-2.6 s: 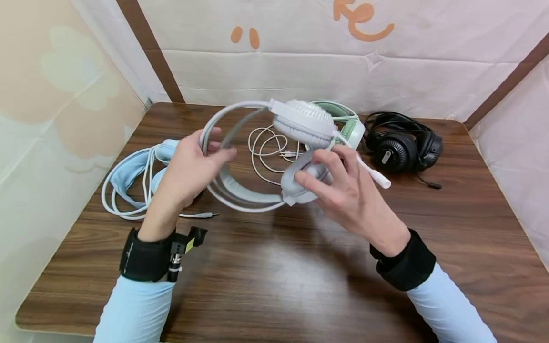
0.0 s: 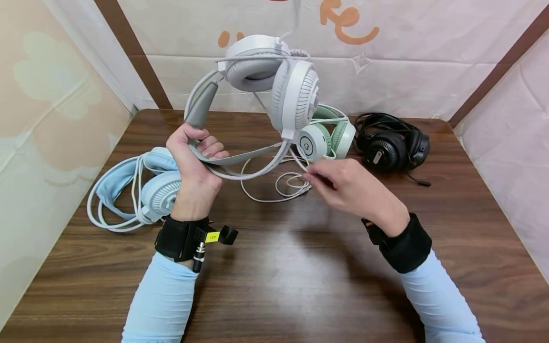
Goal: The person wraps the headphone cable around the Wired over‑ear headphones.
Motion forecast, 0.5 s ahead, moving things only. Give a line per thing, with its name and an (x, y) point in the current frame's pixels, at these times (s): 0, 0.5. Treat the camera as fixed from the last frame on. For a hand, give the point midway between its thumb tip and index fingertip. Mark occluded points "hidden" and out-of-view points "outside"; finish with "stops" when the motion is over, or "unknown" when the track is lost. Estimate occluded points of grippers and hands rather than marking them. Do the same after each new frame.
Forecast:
white wired over-ear headphones: (262, 100) (263, 117)
right hand: (298, 181) (318, 195)

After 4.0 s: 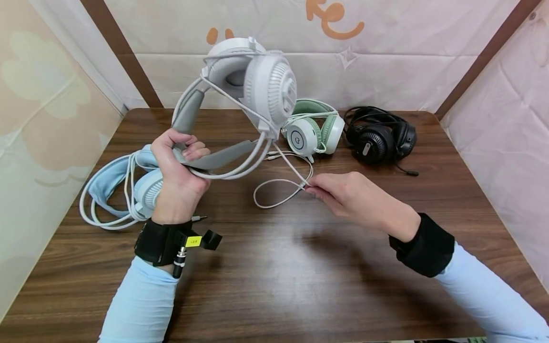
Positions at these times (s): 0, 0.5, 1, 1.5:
white wired over-ear headphones: (244, 105) (254, 119) (260, 138) (258, 145)
left hand: (178, 140) (179, 142) (191, 142) (193, 141)
right hand: (298, 193) (305, 199) (312, 196) (339, 177)

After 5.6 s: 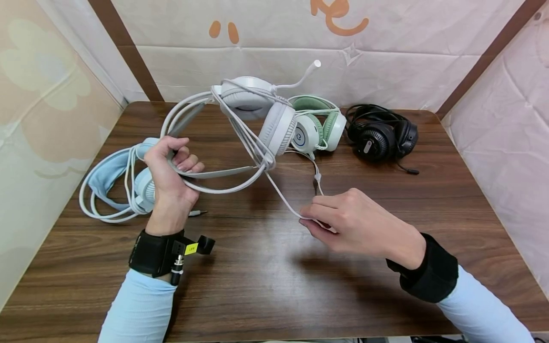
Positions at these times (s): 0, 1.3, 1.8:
white wired over-ear headphones: (247, 131) (244, 144) (265, 168)
left hand: (170, 148) (179, 145) (205, 155)
right hand: (292, 223) (331, 156) (321, 148)

